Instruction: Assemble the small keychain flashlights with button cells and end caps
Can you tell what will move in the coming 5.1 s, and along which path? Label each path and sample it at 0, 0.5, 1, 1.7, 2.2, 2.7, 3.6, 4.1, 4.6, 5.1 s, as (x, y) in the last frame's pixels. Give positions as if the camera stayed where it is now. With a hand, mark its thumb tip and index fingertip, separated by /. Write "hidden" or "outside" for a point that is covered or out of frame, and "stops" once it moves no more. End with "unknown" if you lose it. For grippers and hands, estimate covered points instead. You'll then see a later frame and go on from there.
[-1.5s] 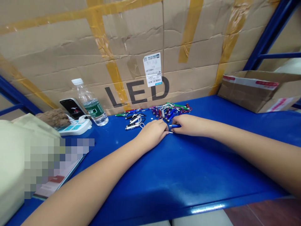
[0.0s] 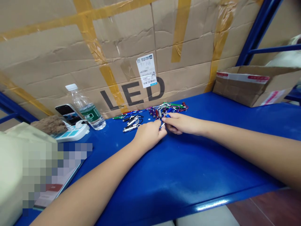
left hand: (162, 127)/(159, 130) (164, 126)/(160, 127) (161, 125)/(159, 127) (157, 123)/(154, 124) (160, 121)/(157, 127) (161, 125)/(156, 130) (160, 123)/(163, 122) (155, 121)/(157, 121) (152, 117)/(150, 113) (156, 126)/(160, 124)
right hand: (160, 119)/(169, 124) (163, 120)/(173, 122) (163, 121)/(168, 122) (162, 121)/(166, 123) (164, 119)/(167, 120) (165, 123)/(167, 122) (165, 124)/(165, 123) (164, 124)/(161, 122) (165, 124)/(165, 122) (166, 124)/(165, 123)

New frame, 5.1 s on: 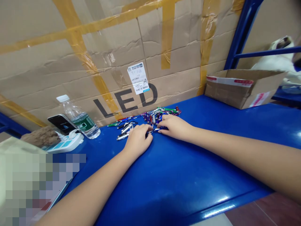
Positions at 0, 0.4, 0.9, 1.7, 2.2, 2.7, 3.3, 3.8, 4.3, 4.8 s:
blue keychain flashlight: (156, 130) (155, 128) (155, 128) (153, 130) (152, 132) (152, 132) (155, 127) (137, 114) (136, 126) (136, 128)
silver button cell: hidden (137, 142) (137, 142) (146, 146) (153, 149) stops
silver button cell: hidden hidden (137, 138) (148, 143) (157, 147) (156, 147) (157, 144) stops
left hand: (149, 133)/(153, 131) (138, 127)/(137, 126) (136, 135)/(135, 124) (141, 140)/(142, 140) (154, 151)/(156, 149) (154, 147)/(156, 149) (151, 131)/(151, 130) (139, 122)/(139, 118) (138, 133)/(136, 130) (134, 132)/(136, 128)
right hand: (159, 130)/(159, 129) (161, 125)/(161, 125) (160, 128)/(161, 129) (157, 130)/(158, 130) (160, 143)/(157, 144) (160, 147)/(158, 147) (162, 127)/(161, 125) (137, 112)/(139, 121) (137, 123)/(138, 127) (137, 131)/(135, 125)

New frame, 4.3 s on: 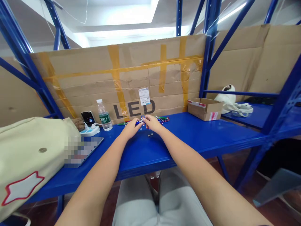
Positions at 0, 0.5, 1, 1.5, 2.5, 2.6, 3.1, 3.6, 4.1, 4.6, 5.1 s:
blue keychain flashlight: (142, 119) (141, 120) (142, 120) (143, 120) (144, 124) (143, 123) (142, 125) (141, 131) (142, 133) (135, 129) hidden
left hand: (142, 122)/(141, 122) (140, 122)/(141, 121) (141, 123)/(142, 122) (143, 123)/(144, 124) (144, 126)/(145, 125) (145, 124)/(145, 125) (144, 123)/(143, 129) (144, 133)/(146, 132) (144, 134)/(146, 133) (137, 133)/(139, 131) (128, 133)/(126, 131)
right hand: (142, 118)/(142, 120) (141, 122)/(140, 120) (143, 123)/(144, 125) (144, 117)/(145, 124) (144, 121)/(146, 128) (145, 121)/(147, 126) (145, 121)/(147, 128) (150, 126)/(152, 129) (150, 127)/(151, 131) unknown

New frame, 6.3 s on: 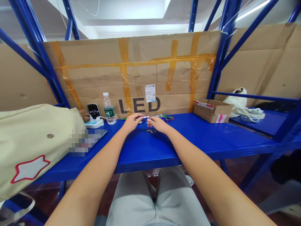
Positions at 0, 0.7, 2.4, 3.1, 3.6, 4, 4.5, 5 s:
blue keychain flashlight: (145, 117) (146, 119) (147, 120) (141, 123) (145, 122) (147, 123) (145, 126) (141, 127)
left hand: (143, 117)/(144, 116) (145, 119)/(146, 118) (148, 122)/(150, 120) (145, 123)/(146, 123) (148, 124)/(149, 122) (149, 123)/(148, 126) (149, 124)/(144, 130) (145, 126)/(142, 128)

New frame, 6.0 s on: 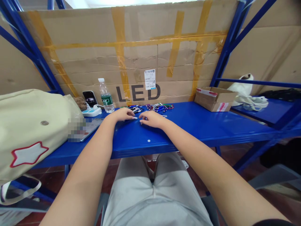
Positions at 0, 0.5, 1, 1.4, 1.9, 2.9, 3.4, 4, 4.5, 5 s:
purple keychain flashlight: hidden hidden hidden hidden (162, 106) (149, 105) (151, 107) (151, 109) (151, 106) (152, 106)
silver button cell: (149, 141) (149, 141) (151, 127) hidden hidden hidden hidden hidden hidden hidden
left hand: (134, 118)/(134, 117) (134, 117)/(132, 117) (141, 122)/(142, 121) (141, 117)/(142, 116) (162, 114)/(162, 113) (147, 106)/(147, 107) (153, 111)/(151, 111) (153, 113)/(154, 110) (151, 107)/(150, 108) (151, 107)/(151, 107)
right hand: (142, 121)/(140, 120) (148, 141)/(148, 133) (151, 128)/(154, 126) (154, 112)/(155, 115) (165, 101)/(163, 103) (151, 108)/(149, 108) (154, 103)/(154, 105) (153, 107)/(149, 104) (151, 108)/(152, 113) (151, 109)/(154, 112)

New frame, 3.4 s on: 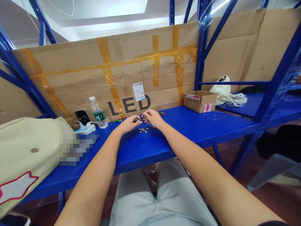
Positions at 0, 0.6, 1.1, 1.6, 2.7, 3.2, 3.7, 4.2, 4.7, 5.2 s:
purple keychain flashlight: (142, 118) (142, 119) (141, 118) (142, 117) (138, 120) (142, 121) (140, 121) (133, 126) (131, 127) (134, 128)
left hand: (143, 122)/(142, 122) (144, 124)/(145, 120) (141, 119)/(141, 119) (141, 118)/(141, 118) (141, 122)/(141, 122) (143, 123)/(144, 121) (141, 122)/(140, 127) (136, 121)/(135, 125) (136, 123)/(133, 127) (135, 132)/(138, 130)
right hand: (144, 114)/(144, 116) (143, 118)/(140, 115) (141, 119)/(143, 123) (142, 119)/(145, 123) (156, 119)/(159, 121) (144, 118)/(146, 123) (141, 121)/(142, 125) (137, 122)/(139, 123) (137, 125)/(137, 125) (143, 119)/(144, 120)

